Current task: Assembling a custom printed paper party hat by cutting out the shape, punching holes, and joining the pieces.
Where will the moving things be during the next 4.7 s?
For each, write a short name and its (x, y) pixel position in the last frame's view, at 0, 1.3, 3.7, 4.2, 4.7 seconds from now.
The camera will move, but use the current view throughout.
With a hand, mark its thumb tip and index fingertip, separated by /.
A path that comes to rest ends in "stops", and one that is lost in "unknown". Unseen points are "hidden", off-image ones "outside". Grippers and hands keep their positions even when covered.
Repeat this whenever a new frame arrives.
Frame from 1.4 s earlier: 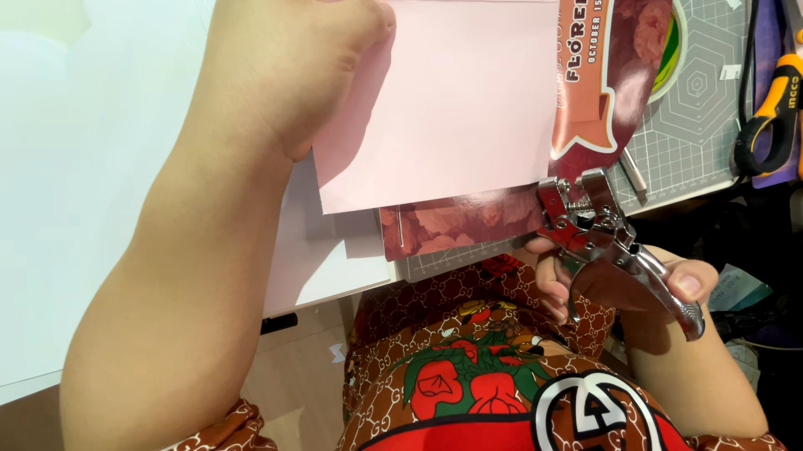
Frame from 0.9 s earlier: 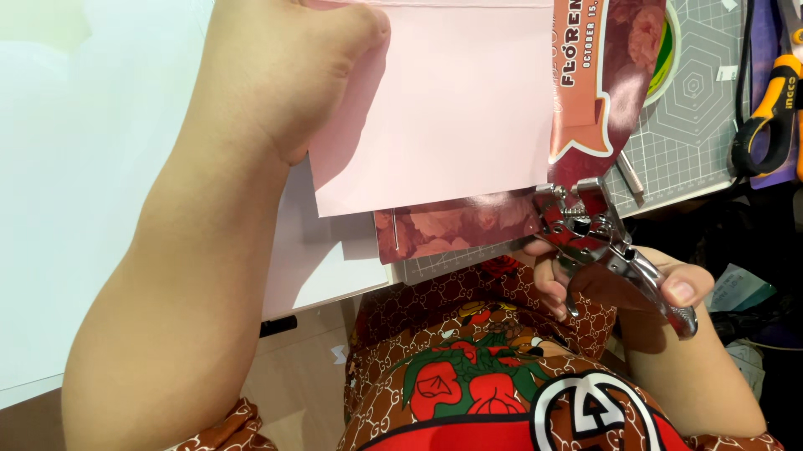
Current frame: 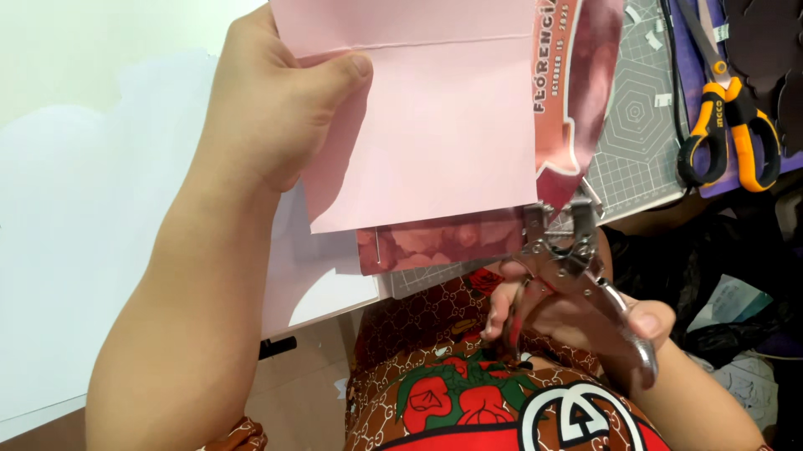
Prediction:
folded pink paper sheet: (417, 81) (479, 190) hidden hidden (435, 208)
red floral printed paper party hat: (552, 119) (546, 291) hidden hidden (463, 342)
chrome hole punch pliers: (577, 276) outside (693, 321) (697, 336) (702, 327)
left hand: (359, 68)/(362, 42) (416, 183)/(427, 171) unknown
right hand: (634, 330)/(508, 273) outside/(722, 286) (759, 385)/(638, 317) (764, 389)/(641, 337) (772, 365)/(650, 337)

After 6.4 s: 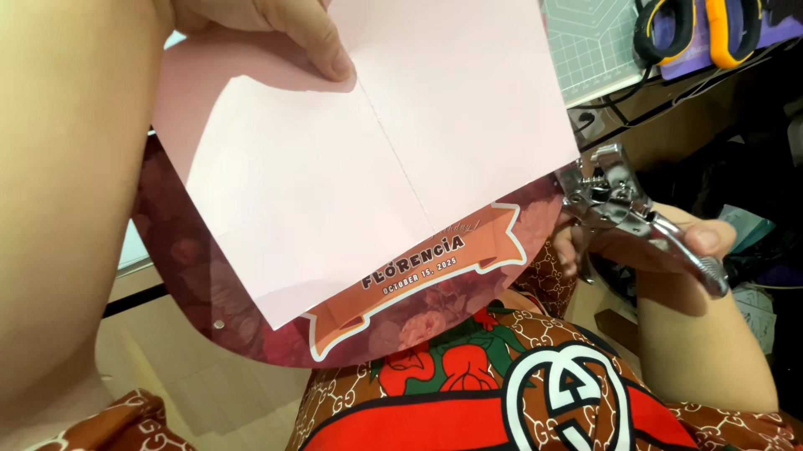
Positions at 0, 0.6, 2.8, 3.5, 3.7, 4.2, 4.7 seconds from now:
folded pink paper sheet: (370, 119) hidden (372, 147) (299, 51) outside outside hidden
red floral printed paper party hat: (404, 266) hidden (371, 286) (423, 174) (390, 43) outside outside
chrome hole punch pliers: (625, 213) (623, 216) (561, 271) (666, 97) outside outside outside
right hand: (692, 245)/(565, 226) (677, 259)/(569, 213) (581, 311)/(531, 292) (677, 144)/(694, 67) outside (478, 13)/outside outside

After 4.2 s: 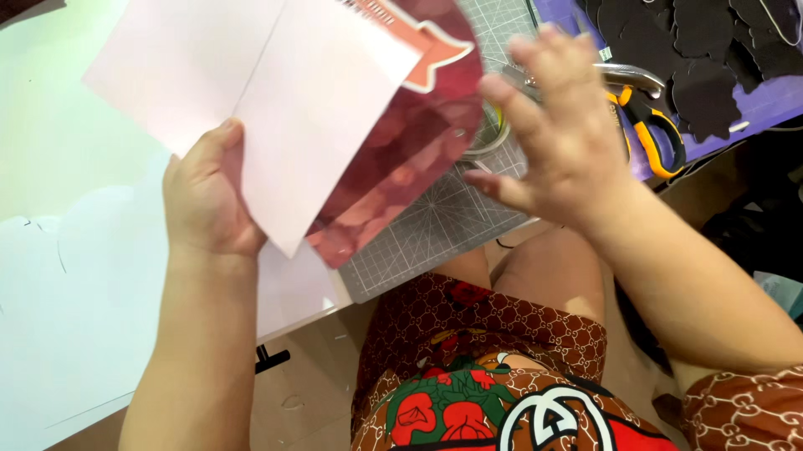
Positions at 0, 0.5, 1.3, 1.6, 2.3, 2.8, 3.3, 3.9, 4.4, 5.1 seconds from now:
folded pink paper sheet: (257, 88) (49, 84) (201, 206) stops
red floral printed paper party hat: (395, 132) (431, 32) (435, 142) (437, 161) (419, 148) (413, 132) (368, 118) (378, 127) (391, 128) (397, 127)
left hand: (237, 126)/(245, 108) outside (243, 115)/(203, 71) (289, 109)/(254, 58) (284, 103)/(249, 43) (290, 107)/(282, 97) (344, 160)/(359, 157) (363, 192)/(363, 194) (395, 189)/(398, 190) (389, 206)/(405, 203)
right hand: (464, 180)/(489, 81) (561, 66)/(571, 54) (562, 163)/(565, 108) (546, 180)/(543, 115) (541, 154)/(530, 98) (545, 138)/(508, 54) (428, 230)/(409, 159) (450, 256)/(423, 193) (450, 182)/(458, 175) (441, 184)/(431, 176)

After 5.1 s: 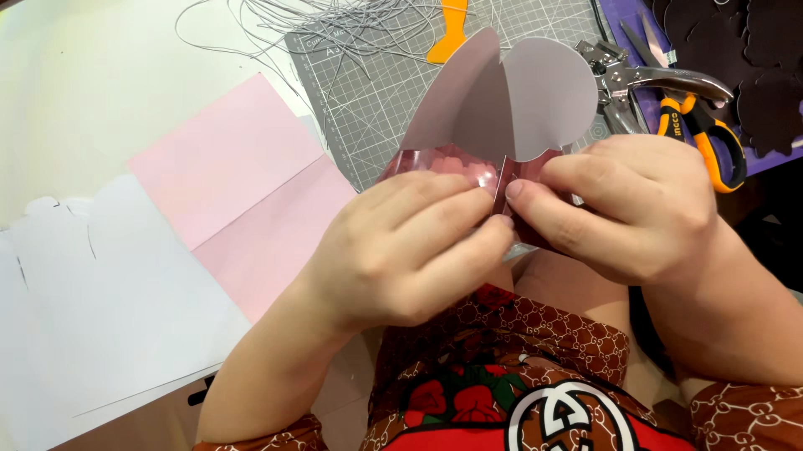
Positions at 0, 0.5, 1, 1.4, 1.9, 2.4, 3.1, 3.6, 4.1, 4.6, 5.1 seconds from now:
red floral printed paper party hat: (492, 138) (500, 151) (519, 154) (506, 168) (490, 178) (444, 158) (459, 170) (455, 177) (447, 172) stops
left hand: (490, 228)/(498, 222) (475, 236)/(498, 194) (496, 232)/(522, 185) (482, 239)/(472, 282) (508, 272)/(527, 239) (468, 233)/(453, 247) (468, 207)/(445, 248) (456, 214)/(427, 254) (456, 195)/(426, 244) (479, 232)/(460, 250) (473, 225)/(460, 251)
right hand: (528, 200)/(514, 190) (509, 277)/(517, 241) (535, 260)/(531, 260) (538, 277)/(538, 251) (537, 274)/(537, 254) (538, 235)/(542, 199) (494, 215)/(501, 217) (490, 218)/(499, 221) (482, 225)/(491, 228) (486, 222)/(506, 196) (489, 229)/(494, 168)

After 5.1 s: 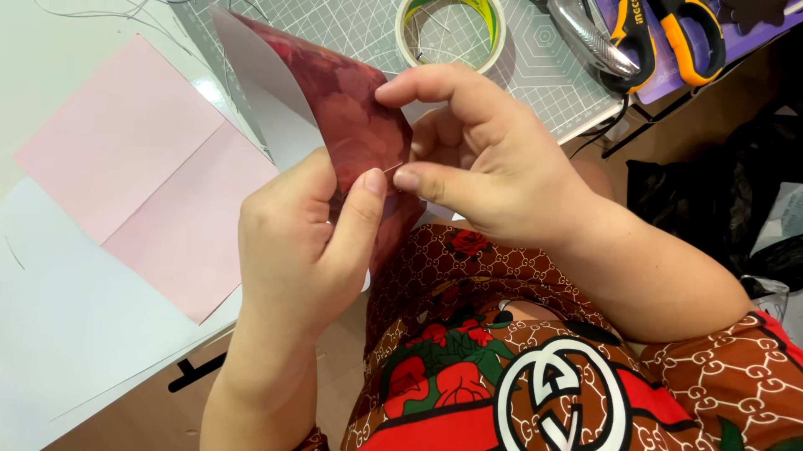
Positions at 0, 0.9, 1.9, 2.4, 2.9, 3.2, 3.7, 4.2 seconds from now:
red floral printed paper party hat: (339, 119) (295, 110) (227, 68) (209, 79) stops
chrome hole punch pliers: (592, 35) (592, 35) (592, 35) (592, 35) (592, 35) (592, 35) (592, 35) outside
tape roll with yellow-green core: (449, 33) (449, 33) (449, 33) (449, 33) (449, 33) (457, 75) (489, 35) (474, 62)
left hand: (369, 174)/(364, 206) (332, 189)/(330, 216) (200, 80)/(175, 144) (245, 71)/(215, 61) (452, 40)/(393, 56) (403, 49)/(397, 59) (462, 47)/outside (480, 66)/(486, 32)
right hand: (394, 176)/(385, 101) (372, 224)/(338, 88) (585, 58)/(589, 33) (625, 41)/(595, 8) (611, 23)/outside outside (646, 40)/(663, 27) outside

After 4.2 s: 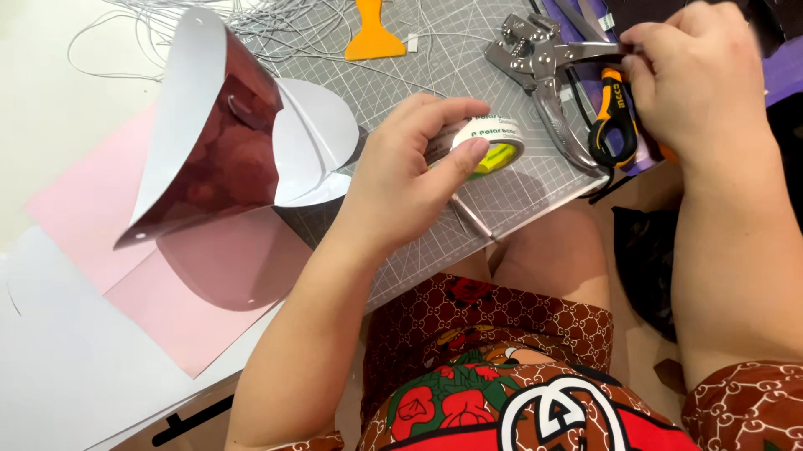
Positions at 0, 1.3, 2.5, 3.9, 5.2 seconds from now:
chrome hole punch pliers: (552, 73) (514, 100) stops
tape roll with yellow-green core: (479, 145) (467, 135) (448, 143) (446, 159) (424, 120)
orange and black scissors: (617, 100) (620, 78) (600, 202) (581, 197) (621, 118)
small white piece of tape: hidden hidden hidden (474, 131) (456, 199)
left hand: (483, 142)/(488, 111) (482, 179)/(480, 119) (475, 157)/(480, 106) (477, 164)/(485, 121) (454, 219)/(481, 187)
right hand: (631, 51)/(629, 33) (612, 122)/(629, 99) (630, 253)/(609, 192) (617, 244)/(597, 185) (483, 191)/(488, 180)

